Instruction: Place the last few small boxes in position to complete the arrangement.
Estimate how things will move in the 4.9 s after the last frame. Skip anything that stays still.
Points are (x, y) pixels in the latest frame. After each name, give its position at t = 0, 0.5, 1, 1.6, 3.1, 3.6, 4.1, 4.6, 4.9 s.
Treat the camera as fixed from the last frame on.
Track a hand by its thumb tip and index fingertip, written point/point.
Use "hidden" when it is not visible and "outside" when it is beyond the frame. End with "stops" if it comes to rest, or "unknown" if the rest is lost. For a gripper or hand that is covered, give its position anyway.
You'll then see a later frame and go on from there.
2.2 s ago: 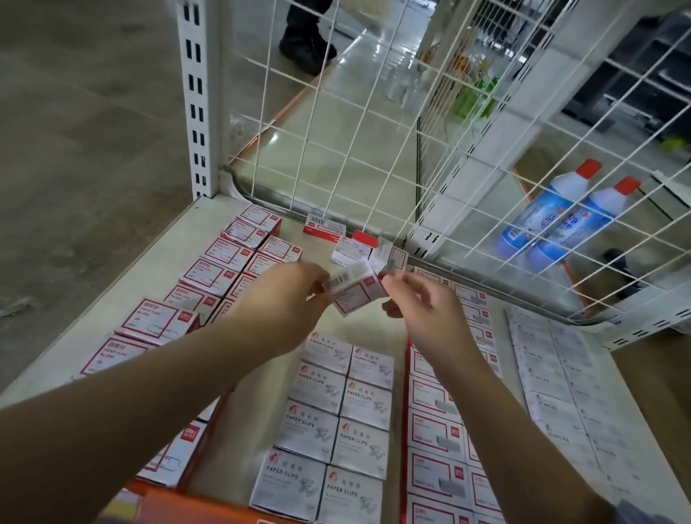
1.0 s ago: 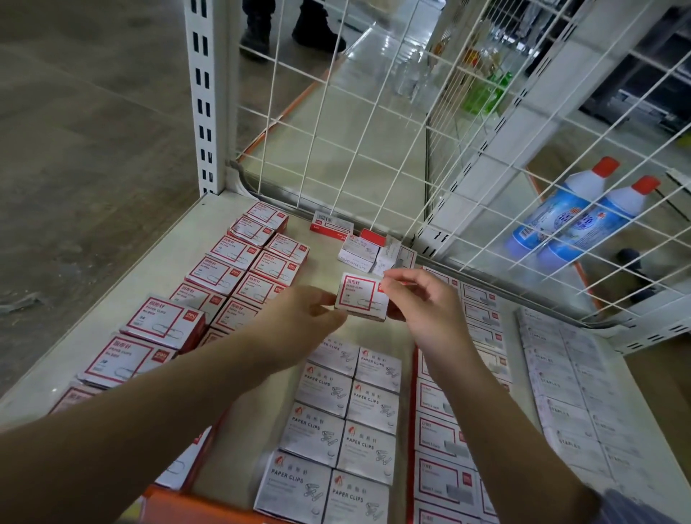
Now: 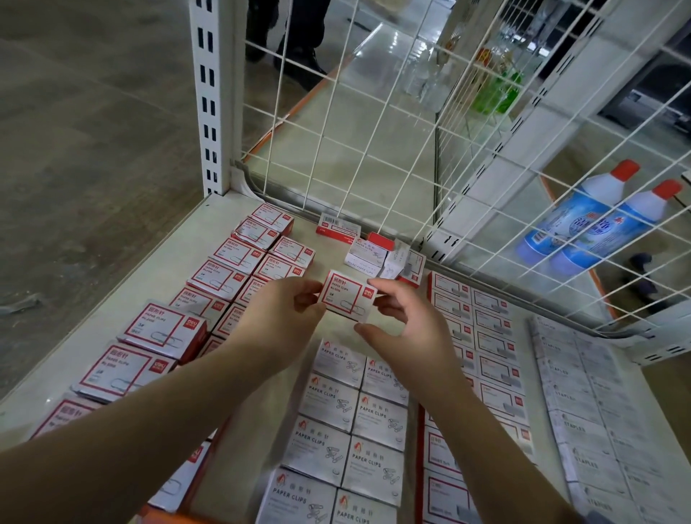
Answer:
red and white paper clip box: (347, 296) (355, 288) (344, 245) (309, 231) (296, 229) (293, 230) (305, 233) stops
left hand: (322, 295)/(324, 272) (333, 287)/(337, 266) (281, 249)/(291, 219) (286, 236)/(296, 219) (268, 224)/(272, 209) (267, 225)/(269, 220) (305, 240)/(319, 217) (307, 249)/(322, 229) (311, 252)/(321, 228)
right hand: (353, 323)/(363, 275) (356, 317)/(371, 277) (344, 264)/(356, 243) (314, 243)/(315, 229) (296, 225)/(291, 206) (294, 225)/(285, 211) (359, 213)/(349, 195) (343, 237)/(341, 234) (342, 235)/(348, 229)

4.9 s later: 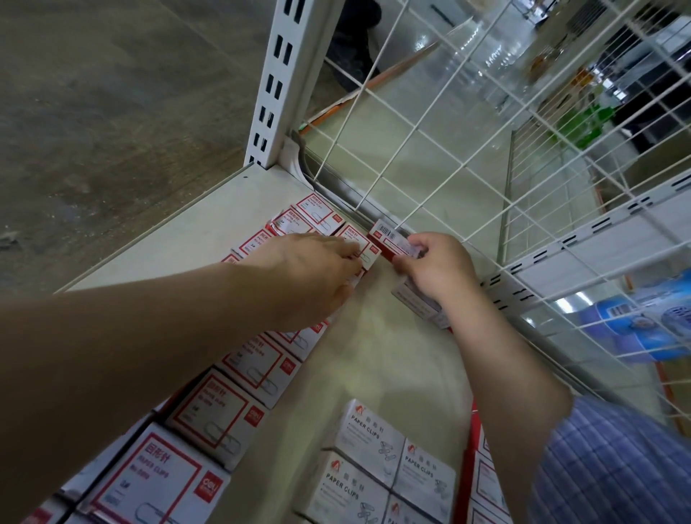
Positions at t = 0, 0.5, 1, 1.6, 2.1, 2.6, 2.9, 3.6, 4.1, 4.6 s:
red and white staple box: (394, 240) (419, 244) (427, 322) (456, 393) (435, 395) (438, 436) (437, 398) (448, 399) (445, 408) (463, 423)
left hand: (362, 274)/(379, 243) (357, 274)/(374, 249) (396, 295)/(419, 257) (426, 345)/(424, 334) (396, 360)/(390, 376) (440, 362)/(432, 349) (419, 330)/(412, 341) (398, 383)/(405, 349) (383, 389)/(392, 355) (393, 379)/(411, 363)
right hand: (396, 254)/(402, 247) (421, 254)/(429, 233) (425, 325)/(436, 288) (465, 407)/(455, 397) (462, 392)/(456, 359) (461, 377)/(439, 348) (434, 391)/(434, 351) (449, 422)/(461, 353) (455, 423)/(470, 365) (464, 439)/(484, 386)

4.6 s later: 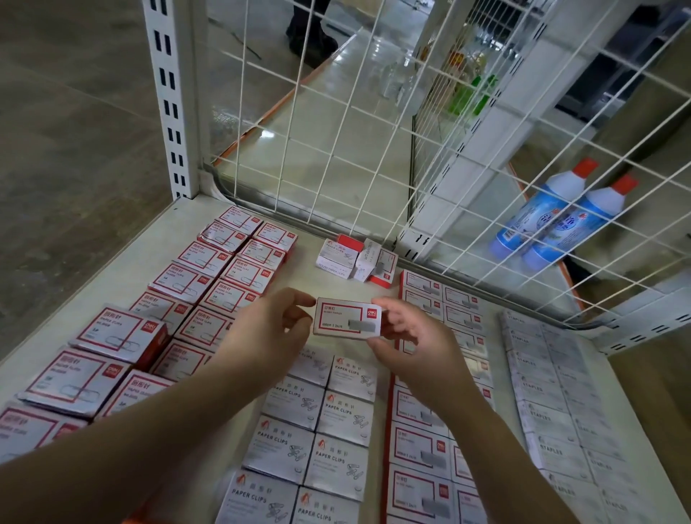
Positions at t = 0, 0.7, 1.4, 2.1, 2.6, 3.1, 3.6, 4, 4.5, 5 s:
red and white staple box: (348, 319) (443, 410) outside outside outside outside outside outside outside outside
left hand: (307, 312)/(318, 299) (395, 374)/(409, 342) (377, 500)/(395, 464) outside/(391, 511) outside outside outside outside (372, 504)/(379, 451) (362, 360)/(348, 367)
right hand: (365, 337)/(367, 297) (464, 438)/(471, 400) outside/(462, 501) outside/(448, 519) outside/(446, 520) outside/(448, 523) outside outside/(448, 523) (440, 497)/(448, 467) (412, 332)/(404, 318)

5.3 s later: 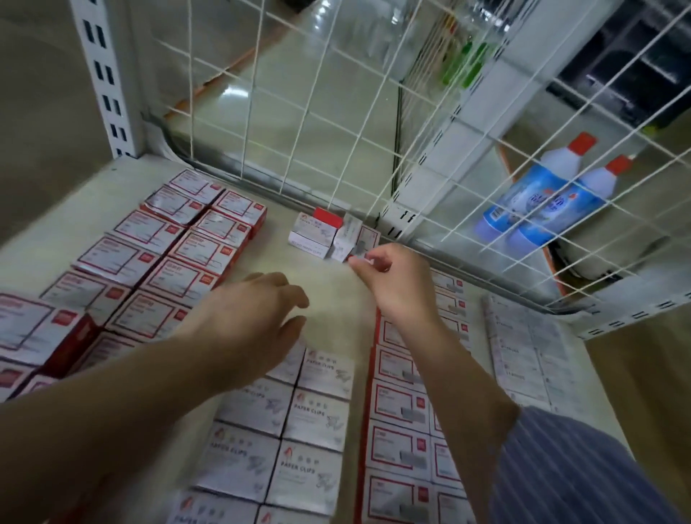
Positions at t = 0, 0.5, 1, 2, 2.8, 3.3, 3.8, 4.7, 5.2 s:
white paper clip box: (347, 238) (345, 233) (368, 246) (308, 346) (315, 349) (324, 323) (311, 291) (307, 323) (315, 314)
left hand: (317, 302)/(328, 280) (288, 293)/(302, 276) (297, 314)/(313, 280) (292, 300)/(278, 345) (302, 310)/(305, 286) (308, 322)/(294, 273) (295, 308)/(306, 279) (283, 331)/(293, 297) (270, 319)/(275, 269)
right hand: (351, 254)/(361, 254) (339, 230)/(355, 253) (391, 248)/(381, 244) (324, 364)/(325, 324) (325, 318)/(311, 286) (347, 305)/(335, 266) (335, 304)/(337, 281) (316, 350)/(323, 300) (324, 338)/(335, 300)

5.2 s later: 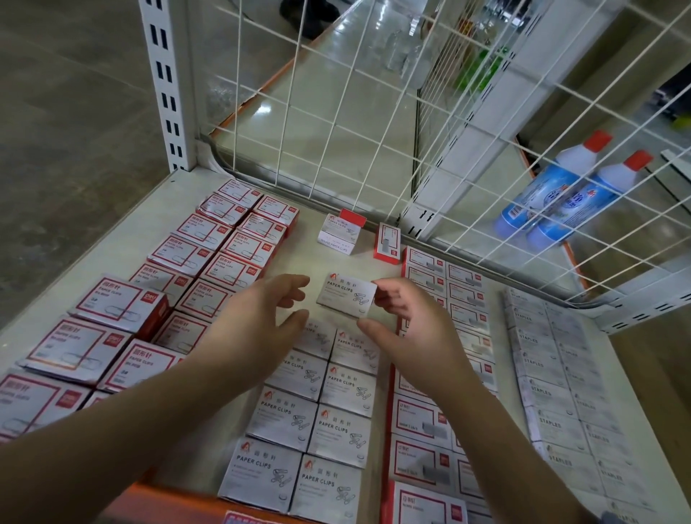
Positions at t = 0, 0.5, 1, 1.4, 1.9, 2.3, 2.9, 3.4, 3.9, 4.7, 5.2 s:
white paper clip box: (347, 295) (339, 288) (327, 293) (317, 304) (317, 303) (317, 303) (327, 309) stops
red and white staple box: (352, 218) (352, 218) (352, 218) (352, 218) (352, 218) (352, 218) (352, 218) (353, 219) (373, 225) (378, 298) (364, 313)
left hand: (307, 303)/(310, 261) (317, 312)/(324, 296) (316, 324)/(325, 309) (321, 339)/(325, 311) (323, 335)/(329, 311) (322, 329)/(324, 318) (336, 311)/(342, 288) (333, 302)/(334, 301) (324, 290)/(335, 260) (351, 298)/(362, 290) (336, 306)/(350, 294)
right hand: (353, 319)/(362, 286) (341, 300)/(350, 280) (336, 289)/(333, 269) (323, 303)/(319, 282) (323, 304)/(319, 283) (322, 305)/(319, 283) (359, 244)/(367, 225) (356, 228)/(359, 214) (386, 232)/(384, 225) (403, 306)/(394, 301) (377, 335)/(385, 294)

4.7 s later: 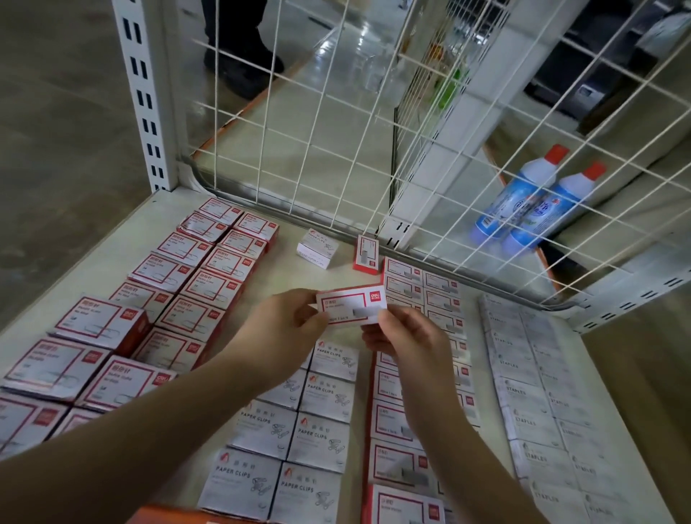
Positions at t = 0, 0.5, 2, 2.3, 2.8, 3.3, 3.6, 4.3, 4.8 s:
red and white staple box: (352, 306) (338, 321) (443, 408) (431, 422) (422, 428) (410, 447) (410, 456) (410, 467) (409, 468)
left hand: (327, 308)/(338, 300) (313, 316)/(327, 304) (409, 391)/(416, 355) (394, 465)/(410, 420) outside/(391, 427) outside/(374, 450) outside/(396, 438) (409, 496)/(429, 421) (409, 493)/(427, 416)
right hand: (378, 313)/(369, 309) (353, 342)/(359, 302) (446, 430)/(460, 399) (435, 440)/(445, 405) (424, 425)/(416, 394) (413, 443)/(406, 412) (413, 452)/(412, 424) (416, 459)/(404, 430) (415, 458)/(405, 430)

